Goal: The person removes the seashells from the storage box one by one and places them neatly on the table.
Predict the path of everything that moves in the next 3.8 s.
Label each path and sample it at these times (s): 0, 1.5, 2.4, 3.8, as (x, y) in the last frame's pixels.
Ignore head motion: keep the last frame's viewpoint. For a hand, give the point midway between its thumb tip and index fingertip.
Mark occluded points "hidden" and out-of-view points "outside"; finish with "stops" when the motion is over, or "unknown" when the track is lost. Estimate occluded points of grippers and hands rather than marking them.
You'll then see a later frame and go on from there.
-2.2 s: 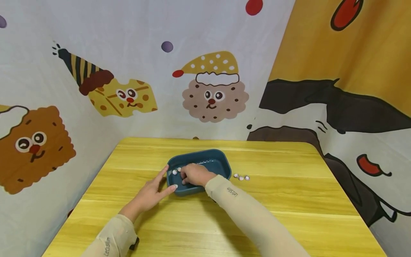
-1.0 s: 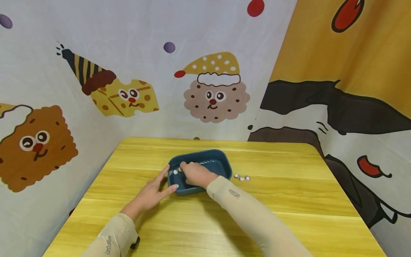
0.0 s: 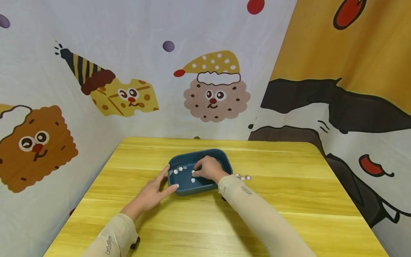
small white seashell: (193, 172) (193, 172) (193, 172) (199, 159)
right hand: (193, 173) (193, 172) (193, 174) (200, 161)

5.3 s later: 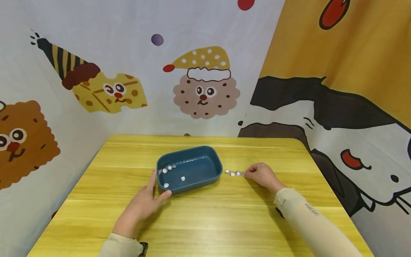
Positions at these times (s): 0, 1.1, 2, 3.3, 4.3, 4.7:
small grayish-white seashell: (183, 178) (183, 178) (183, 178) (183, 178) (178, 164) (178, 164)
right hand: (246, 175) (239, 161) (197, 161) (182, 180) (180, 175) (193, 159)

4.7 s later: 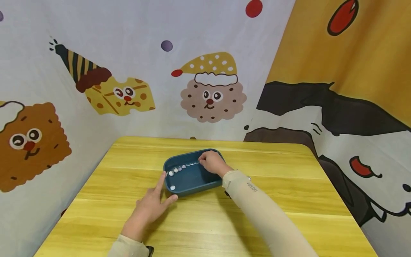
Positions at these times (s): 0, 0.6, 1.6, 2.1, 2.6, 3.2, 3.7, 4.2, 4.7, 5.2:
round white seashell: (173, 188) (173, 187) (231, 157) (255, 178) stops
right hand: (199, 162) (173, 187) (231, 160) (259, 181) (257, 181) (259, 168) (195, 163) (182, 172) (187, 176) (187, 175)

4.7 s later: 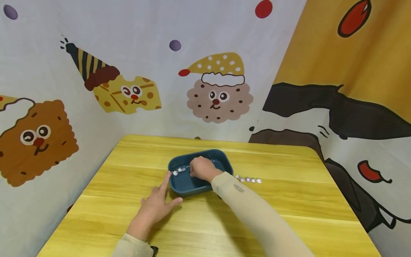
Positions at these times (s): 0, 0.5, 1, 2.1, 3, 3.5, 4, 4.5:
small grayish-white seashell: (191, 172) (192, 172) (198, 174) (264, 175) (265, 180) stops
right hand: (192, 176) (191, 175) (198, 175) (265, 176) (269, 182) (269, 180) (258, 165) (198, 168)

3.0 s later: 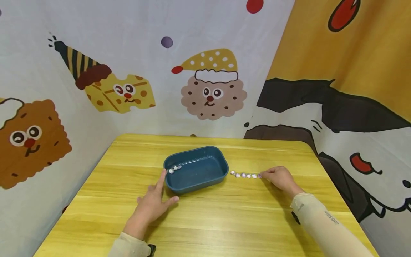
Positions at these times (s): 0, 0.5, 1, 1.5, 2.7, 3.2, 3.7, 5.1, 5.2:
small white seashell: (175, 168) (175, 168) (175, 168) (175, 168) (174, 174) (183, 171) (184, 173) (191, 163) (195, 160)
right hand: (264, 177) (264, 176) (252, 160) (194, 165) (174, 178) (184, 174) (186, 177) (192, 165) (196, 162)

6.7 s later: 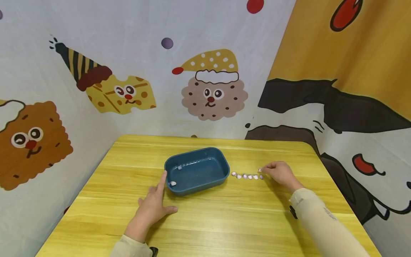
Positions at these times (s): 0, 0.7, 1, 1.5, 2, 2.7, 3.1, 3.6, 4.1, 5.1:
small white seashell: (260, 170) (267, 177) (266, 177) (266, 177) hidden hidden hidden hidden hidden hidden
right hand: (263, 171) (271, 179) (271, 179) (269, 172) (230, 166) (228, 178) (230, 179) (230, 173) (233, 180) (238, 178)

